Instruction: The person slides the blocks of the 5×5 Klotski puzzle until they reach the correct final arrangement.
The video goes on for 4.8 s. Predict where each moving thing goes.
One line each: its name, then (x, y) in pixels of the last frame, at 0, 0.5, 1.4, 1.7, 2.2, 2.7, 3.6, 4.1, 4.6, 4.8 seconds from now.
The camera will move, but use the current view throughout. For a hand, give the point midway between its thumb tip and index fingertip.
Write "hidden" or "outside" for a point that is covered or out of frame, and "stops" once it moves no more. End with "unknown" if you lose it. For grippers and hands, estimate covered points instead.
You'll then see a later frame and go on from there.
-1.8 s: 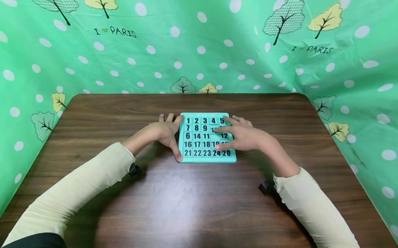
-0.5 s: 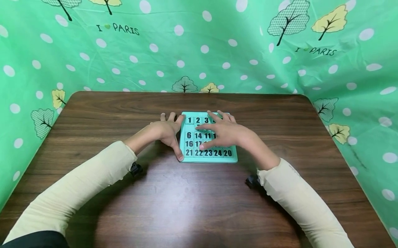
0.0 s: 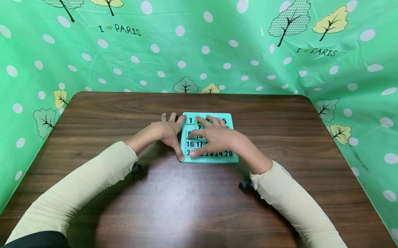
mint number tile 11: (208, 136) (208, 136) (208, 136) (208, 136) (208, 136) (208, 136) (208, 136) (208, 136) (199, 136) (199, 136)
mint number tile 14: (199, 136) (199, 136) (199, 136) (199, 136) (199, 136) (199, 136) (197, 136) (190, 136) stops
mint number tile 18: (208, 144) (208, 144) (208, 144) (208, 144) (208, 144) (208, 144) (208, 144) (208, 144) (209, 144) (208, 136)
right hand: (196, 146) (207, 139) (227, 143) (228, 142) (235, 140) (236, 141) (207, 146) (215, 145) (213, 153) (214, 147)

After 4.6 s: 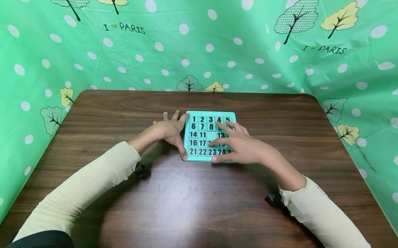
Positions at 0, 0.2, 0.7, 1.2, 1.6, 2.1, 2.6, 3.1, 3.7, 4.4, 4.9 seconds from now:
mint number tile 11: (203, 135) (203, 135) (203, 135) (203, 135) (203, 135) (194, 134) stops
mint number tile 12: hidden hidden hidden hidden hidden hidden hidden (230, 136) (221, 136) stops
mint number tile 13: (221, 135) (221, 135) (221, 135) (221, 135) (221, 135) (221, 135) (221, 135) (221, 135) (212, 135) stops
mint number tile 14: (193, 134) (193, 134) (193, 134) (193, 134) (193, 141) stops
mint number tile 15: (231, 144) (231, 144) (231, 144) (231, 144) (231, 144) (231, 144) (231, 144) (231, 144) (231, 144) (230, 139) (229, 135)
mint number tile 16: (193, 143) (193, 143) (193, 143) (203, 142) (203, 143) (203, 143) (203, 143) (203, 143) (203, 143) (203, 142) (212, 143)
mint number tile 17: (203, 143) (203, 143) (212, 143) (218, 143) stops
mint number tile 18: (212, 143) (212, 135) (212, 135) (212, 135) (212, 135) (212, 135) (212, 135) (212, 135) (202, 135) stops
right hand: (217, 152) (217, 147) (215, 151) (209, 152) (202, 151) (204, 145) (214, 147) (237, 145) (232, 148) (215, 152) (224, 153)

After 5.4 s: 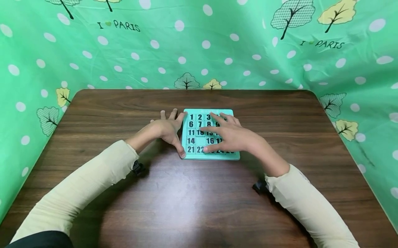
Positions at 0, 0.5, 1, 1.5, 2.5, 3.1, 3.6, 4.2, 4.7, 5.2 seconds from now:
mint number tile 12: (218, 133) (218, 133) (210, 133) (209, 133) (209, 133) (209, 133) (209, 133) (209, 133) (209, 133) (200, 133)
mint number tile 13: (209, 133) (209, 133) (200, 133) (200, 133) (200, 133) (200, 133) (200, 133) (200, 133) (200, 141) (200, 141)
mint number tile 16: (210, 141) (210, 141) (210, 141) (210, 141) (210, 141) (211, 141) (214, 141) (219, 141) stops
mint number tile 17: (220, 141) (220, 141) (220, 141) (217, 141) (218, 133) stops
mint number tile 18: (200, 133) (200, 141) (200, 141) (200, 141) (200, 141) (200, 141) (200, 141) (200, 141) (200, 141) (209, 141)
right hand: (208, 141) (223, 144) (219, 145) (224, 154) (216, 152) (214, 150) (214, 151) (212, 145) (214, 146) (214, 148)

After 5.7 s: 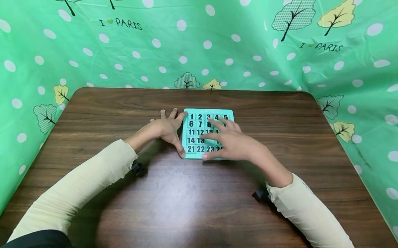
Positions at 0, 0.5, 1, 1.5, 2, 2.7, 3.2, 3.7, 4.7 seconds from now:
mint number tile 13: (200, 141) (210, 141) (210, 141) (210, 141) (210, 141) (210, 134) (210, 133) (210, 133) hidden
mint number tile 14: (191, 141) (191, 141) (200, 141) (200, 141) (200, 141) (200, 141) (210, 141) stops
mint number tile 18: (209, 132) (209, 132) (209, 132) (209, 132) (210, 132) (200, 132) (200, 132) (200, 140) (201, 141)
right hand: (209, 148) (208, 150) (206, 148) (206, 147) (212, 143) (217, 147) (216, 150) (206, 149) (201, 142)

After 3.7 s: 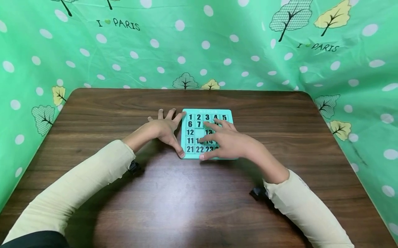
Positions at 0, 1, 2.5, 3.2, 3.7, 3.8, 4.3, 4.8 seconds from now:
mint number tile 11: (190, 141) (194, 133) (190, 134) (193, 137) stops
mint number tile 14: (209, 141) (209, 141) (209, 141) (209, 141) (209, 141) (209, 136) (216, 132) (216, 132)
mint number tile 16: (218, 141) (218, 141) (218, 141) (218, 141) (218, 141) (218, 141) (218, 141) (210, 141)
right hand: (205, 149) (200, 142) (200, 142) (218, 145) (216, 151) (218, 148) (230, 152) (221, 150)

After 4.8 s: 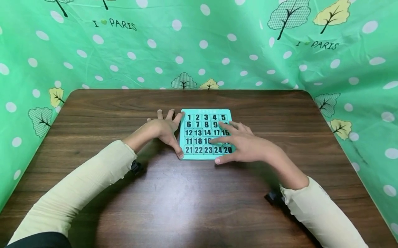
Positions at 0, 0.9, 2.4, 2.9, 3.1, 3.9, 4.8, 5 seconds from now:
mint number tile 12: (189, 133) (190, 133) (198, 133) stops
mint number tile 16: (208, 141) (208, 142) (208, 142) (199, 141) stops
mint number tile 17: (216, 133) (216, 133) (216, 133) (208, 141) stops
mint number tile 18: (198, 141) (198, 141) (198, 141) (190, 141) (189, 141) (189, 141) (188, 141) (189, 148)
mint number tile 19: (226, 142) (226, 142) (226, 142) (218, 141) (217, 141) (217, 141) hidden hidden
mint number tile 20: (228, 150) (228, 150) (228, 150) (228, 150) (228, 150) (226, 141) hidden hidden
right hand: (220, 151) (198, 145) (227, 150) (230, 153) (226, 152) (228, 153) (199, 154) (197, 159)

